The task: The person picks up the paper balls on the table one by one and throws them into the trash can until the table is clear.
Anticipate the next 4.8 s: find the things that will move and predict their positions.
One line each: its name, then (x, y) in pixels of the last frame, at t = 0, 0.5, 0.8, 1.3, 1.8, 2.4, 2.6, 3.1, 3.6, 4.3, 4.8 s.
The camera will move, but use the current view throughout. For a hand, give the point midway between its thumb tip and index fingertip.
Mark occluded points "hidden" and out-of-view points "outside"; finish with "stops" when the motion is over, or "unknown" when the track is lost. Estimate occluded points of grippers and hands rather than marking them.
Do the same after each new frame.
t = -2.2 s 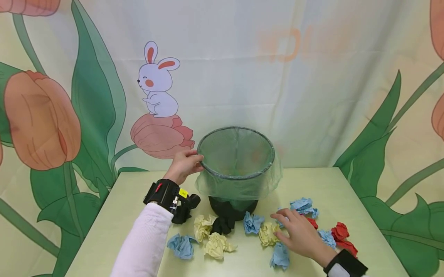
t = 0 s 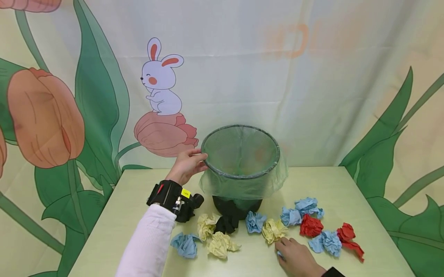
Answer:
blue crumpled paper ball: (281, 253) (277, 241) (271, 236) (260, 229) (247, 220) (237, 206) (234, 200) (232, 181) (232, 161) (237, 144) (246, 137)
right hand: (265, 243) (264, 229) (256, 222) (246, 217) (237, 210) (228, 196) (225, 191) (223, 175) (223, 158) (227, 144) (234, 138)

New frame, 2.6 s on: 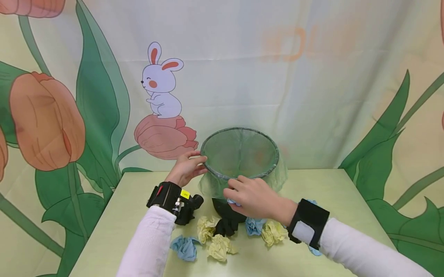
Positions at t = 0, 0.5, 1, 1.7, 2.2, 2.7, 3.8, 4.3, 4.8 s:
blue crumpled paper ball: (233, 202) (231, 183) (231, 163) (237, 146) (245, 139) (243, 141) (237, 208) stops
right hand: (225, 193) (222, 177) (223, 160) (227, 146) (234, 140) (231, 141) (232, 148) (234, 162) (231, 181)

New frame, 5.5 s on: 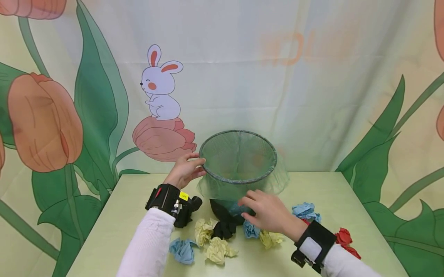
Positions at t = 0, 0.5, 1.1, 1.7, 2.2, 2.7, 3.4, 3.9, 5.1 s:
right hand: (234, 204) (241, 213) (251, 219) (253, 228) (252, 229) (254, 228) (258, 232) (251, 230) (239, 222)

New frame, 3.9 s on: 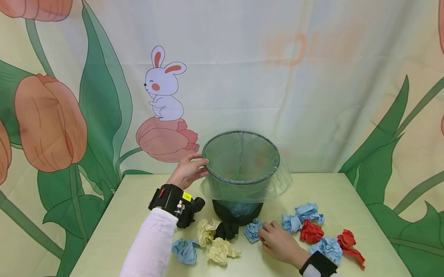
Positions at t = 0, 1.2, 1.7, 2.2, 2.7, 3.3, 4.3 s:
yellow crumpled paper ball: hidden hidden hidden hidden (237, 207) (231, 194) (235, 158)
right hand: (254, 230) (241, 223) (238, 213) (234, 208) (228, 198) (222, 187) (226, 155)

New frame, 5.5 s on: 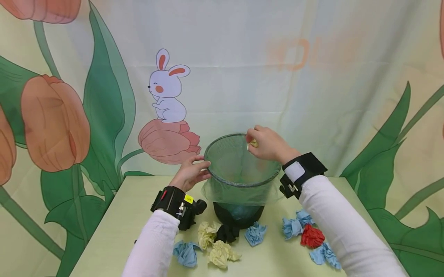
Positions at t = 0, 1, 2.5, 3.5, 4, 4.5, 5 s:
yellow crumpled paper ball: (253, 144) (256, 164) hidden hidden hidden hidden hidden
right hand: (241, 143) (241, 146) (246, 162) (238, 195) (237, 210) (240, 218) (240, 224)

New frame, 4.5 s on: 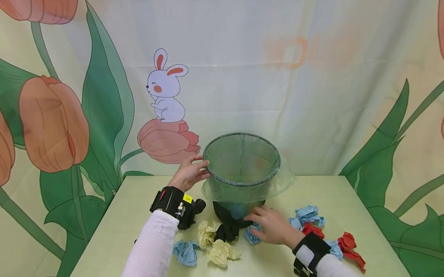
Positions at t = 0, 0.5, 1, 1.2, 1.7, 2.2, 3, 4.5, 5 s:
blue crumpled paper ball: (253, 234) (253, 234) (255, 238) (255, 239) (258, 240) (259, 241) (257, 242) (249, 233) (245, 227)
right hand: (239, 216) (240, 222) (242, 227) (243, 229) (245, 231) (247, 230) (246, 230) (236, 226) (232, 221)

